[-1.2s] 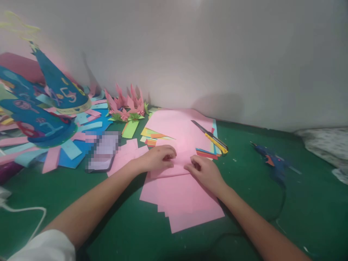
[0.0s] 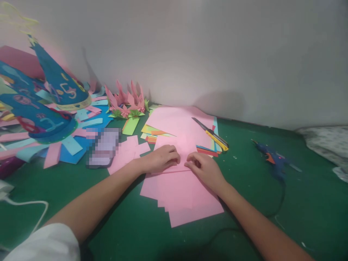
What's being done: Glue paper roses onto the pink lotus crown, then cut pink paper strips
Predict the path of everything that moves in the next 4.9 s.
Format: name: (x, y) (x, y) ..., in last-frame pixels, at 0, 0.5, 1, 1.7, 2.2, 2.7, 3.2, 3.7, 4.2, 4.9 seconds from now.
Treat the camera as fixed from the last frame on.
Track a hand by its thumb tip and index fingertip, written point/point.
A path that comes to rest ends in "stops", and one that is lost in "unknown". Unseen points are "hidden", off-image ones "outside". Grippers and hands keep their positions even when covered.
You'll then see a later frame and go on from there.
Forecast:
left hand: (177, 162)/(178, 164) (177, 162)/(183, 165) (177, 164)/(182, 164) (175, 164)/(181, 162) (173, 168)/(180, 164) (173, 168)/(182, 163) (176, 163)/(182, 163) (175, 161)/(184, 162) (176, 164)/(184, 164) (178, 160)/(183, 163)
right hand: (186, 162)/(189, 164) (186, 167)/(183, 168) (180, 178)/(171, 172) (177, 182)/(169, 173) (168, 184)/(160, 175) (163, 185)/(156, 178) (181, 178)/(173, 173) (198, 179)/(189, 173) (166, 186)/(161, 181) (202, 177)/(193, 171)

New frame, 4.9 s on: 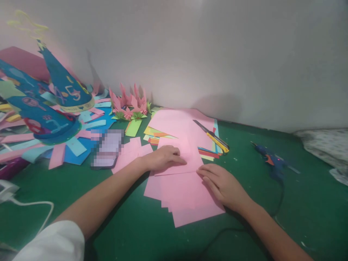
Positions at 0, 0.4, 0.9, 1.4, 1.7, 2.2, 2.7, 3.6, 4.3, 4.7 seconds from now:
yellow utility knife: (215, 139) (215, 139) (215, 139) (215, 139) (215, 139) (212, 137) (212, 157) (218, 166) (213, 173) (218, 166)
right hand: (205, 178)/(196, 172) (189, 184)/(178, 175) (171, 187)/(162, 177) (180, 185)/(170, 176) (207, 173)/(202, 175) (214, 142)/(211, 133) (221, 162)/(210, 152) (210, 168)/(198, 167) (215, 173)/(203, 171) (217, 170)/(204, 167)

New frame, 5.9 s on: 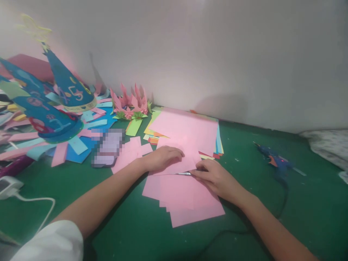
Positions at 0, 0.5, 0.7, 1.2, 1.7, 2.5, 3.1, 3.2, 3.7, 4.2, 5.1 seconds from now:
yellow utility knife: (201, 173) (195, 173) (194, 173) (189, 174) (186, 174) (209, 150) (222, 157) stops
pink paper sheet: (182, 159) (182, 158) (182, 158) (181, 158) (181, 159) (181, 157) (180, 157) (179, 157) (174, 157) (175, 160) (192, 138)
pink paper strip: hidden hidden hidden hidden hidden hidden (165, 157) (160, 153) (142, 159) (141, 155) (130, 154)
pink paper sheet: (165, 188) (165, 188) (165, 188) (165, 188) (165, 188) (165, 188) (165, 188) (165, 188) (165, 188) (165, 188) (171, 176)
left hand: (179, 160)/(183, 162) (179, 159)/(184, 162) (179, 159)/(183, 162) (179, 160)/(183, 163) (178, 159)/(184, 162) (179, 176)/(185, 157) (174, 164)/(183, 148) (170, 159)/(180, 147) (148, 147)/(153, 148) (154, 144)/(154, 144) (167, 151)/(169, 140)
right hand: (196, 175)/(188, 173) (191, 175)/(183, 173) (190, 175)/(181, 173) (187, 176)/(179, 174) (184, 177)/(176, 174) (212, 153)/(207, 142) (193, 168)/(188, 158) (193, 169)/(188, 156) (189, 172)/(184, 162) (192, 171)/(186, 168) (210, 156)/(212, 140)

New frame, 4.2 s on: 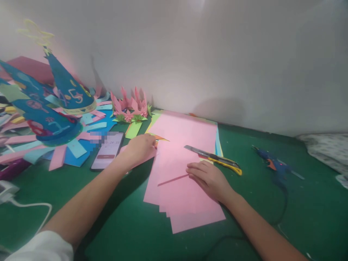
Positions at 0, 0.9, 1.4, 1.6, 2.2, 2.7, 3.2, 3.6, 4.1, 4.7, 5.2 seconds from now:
pink paper sheet: (175, 163) (192, 142) (194, 146) (191, 146) (191, 128) stops
pink paper strip: (140, 159) (129, 158) stops
pink paper sheet: (166, 193) (171, 180) (181, 181) (181, 181) (182, 180) (189, 182) (192, 168) (190, 161) stops
left hand: (154, 147)/(154, 147) (167, 154)/(168, 143) (165, 153)/(171, 146) (164, 153)/(171, 152) (164, 155)/(173, 149) (173, 155)/(174, 146) (180, 175)/(178, 163) (175, 177)/(177, 150) (171, 176)/(178, 156) (172, 177)/(178, 159) (172, 176)/(178, 159)
right hand: (192, 174)/(186, 172) (210, 159)/(211, 144) (209, 157)/(206, 157) (201, 164)/(198, 163) (197, 164)/(192, 158) (200, 161)/(206, 146) (203, 164)/(194, 157) (189, 179)/(179, 173) (186, 188)/(175, 178) (186, 188)/(175, 181) unknown

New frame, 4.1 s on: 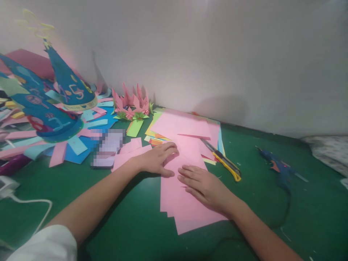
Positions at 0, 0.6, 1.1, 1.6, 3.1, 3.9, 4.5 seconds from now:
left hand: (172, 176)/(179, 156) (173, 176)/(180, 158) (174, 176)/(180, 159) (173, 175)/(179, 159) (173, 175)/(177, 157) (176, 169)/(176, 161) (177, 170)/(176, 161)

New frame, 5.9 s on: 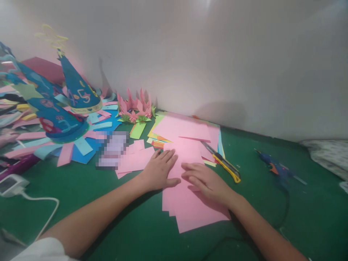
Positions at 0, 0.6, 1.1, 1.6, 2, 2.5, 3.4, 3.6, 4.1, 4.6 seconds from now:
pink paper sheet: (190, 163) (187, 168) (187, 170) (185, 168) (186, 172) (180, 165) (182, 167) (180, 165) (186, 140) (195, 161)
left hand: (179, 181)/(178, 157) (180, 181)/(178, 157) (179, 180)/(178, 160) (180, 177)/(178, 160) (180, 160)/(179, 163) (169, 150)/(171, 153) (178, 160)/(179, 164) (172, 153)/(173, 156) (164, 135)/(164, 138) (174, 152)/(175, 154)
right hand: (189, 179)/(181, 179) (192, 170)/(186, 166) (181, 161)/(173, 151) (191, 167)/(188, 161) (184, 165)/(186, 157) (187, 162)/(183, 162) (188, 167)/(186, 168) (192, 164)/(191, 166) (203, 153)/(201, 141) (203, 160)/(197, 160)

